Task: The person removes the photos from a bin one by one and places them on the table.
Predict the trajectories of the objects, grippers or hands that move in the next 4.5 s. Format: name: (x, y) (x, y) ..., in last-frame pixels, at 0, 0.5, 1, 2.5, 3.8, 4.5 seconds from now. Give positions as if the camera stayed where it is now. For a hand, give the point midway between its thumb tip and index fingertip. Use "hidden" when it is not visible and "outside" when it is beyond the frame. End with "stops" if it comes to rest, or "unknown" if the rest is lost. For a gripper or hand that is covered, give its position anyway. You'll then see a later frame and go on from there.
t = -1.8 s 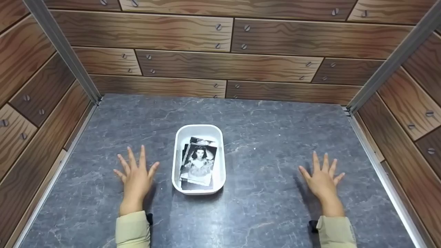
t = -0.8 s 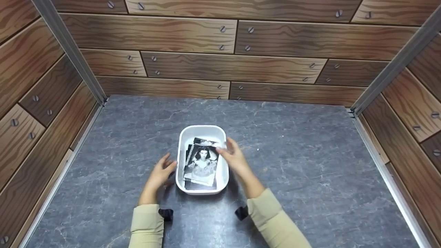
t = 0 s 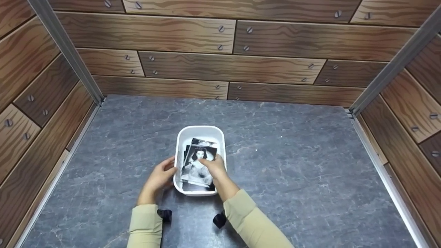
black-and-white photo of a woman: (198, 165) (195, 167) (195, 165) (242, 130) stops
right hand: (216, 159) (212, 162) (212, 160) (256, 134) (261, 127) (230, 138)

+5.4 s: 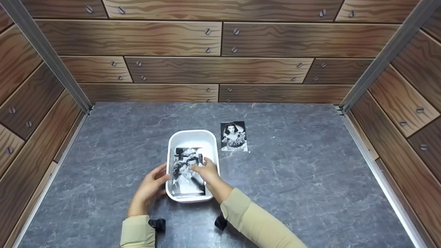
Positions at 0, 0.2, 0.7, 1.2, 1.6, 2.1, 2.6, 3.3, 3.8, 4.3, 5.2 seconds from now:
black-and-white photo of a couple: (188, 174) (188, 174) (188, 174) (187, 172) (186, 169) (201, 142) (250, 124) (263, 134) stops
right hand: (205, 164) (205, 166) (206, 167) (205, 166) (202, 165) (221, 143) (265, 128) (277, 137) (279, 140) (273, 126) (206, 149)

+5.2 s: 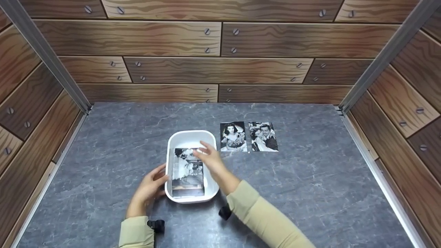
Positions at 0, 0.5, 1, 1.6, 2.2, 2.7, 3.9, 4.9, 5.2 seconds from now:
black-and-white photo of a scene: (188, 167) (188, 167) (187, 166) (187, 165) (187, 157) (228, 126) (293, 138) stops
right hand: (205, 150) (205, 164) (203, 167) (204, 165) (207, 158) (246, 131) (309, 145) (244, 130) (222, 140)

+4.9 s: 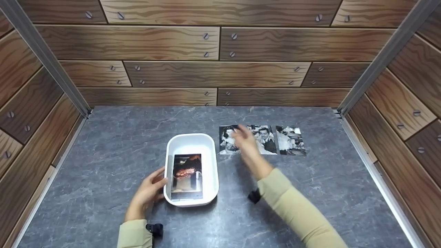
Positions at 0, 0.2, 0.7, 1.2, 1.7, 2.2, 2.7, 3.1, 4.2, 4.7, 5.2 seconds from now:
dark photo with red-orange glow: (187, 173) (187, 173) (187, 173) (186, 173) (186, 172) (185, 171) (184, 169) (190, 151) hidden hidden (321, 145)
right hand: (242, 133) (221, 143) (198, 163) (202, 171) (202, 171) (204, 169) (203, 169) (211, 156) unknown

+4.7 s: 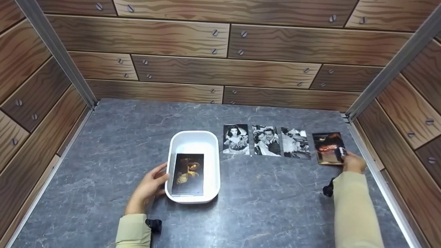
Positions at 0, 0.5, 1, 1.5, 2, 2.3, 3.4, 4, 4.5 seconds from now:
dark photo with golden figures: (188, 174) (188, 174) (188, 174) (188, 174) (188, 174) (188, 174) (188, 171) (190, 163) (239, 162)

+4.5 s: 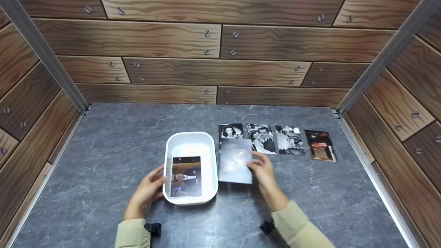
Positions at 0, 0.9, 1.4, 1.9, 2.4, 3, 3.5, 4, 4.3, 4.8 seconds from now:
dark photo with golden figures: (236, 161) (250, 178) stops
color photo of a man in a suit: (186, 177) (186, 177) (186, 177) (186, 177) (186, 177) (186, 177) (185, 177) (185, 176) (184, 174) (184, 167)
right hand: (255, 162) (268, 176) (265, 160) (228, 151) (203, 164) (203, 169) (198, 173) (203, 169) (202, 169) (206, 162)

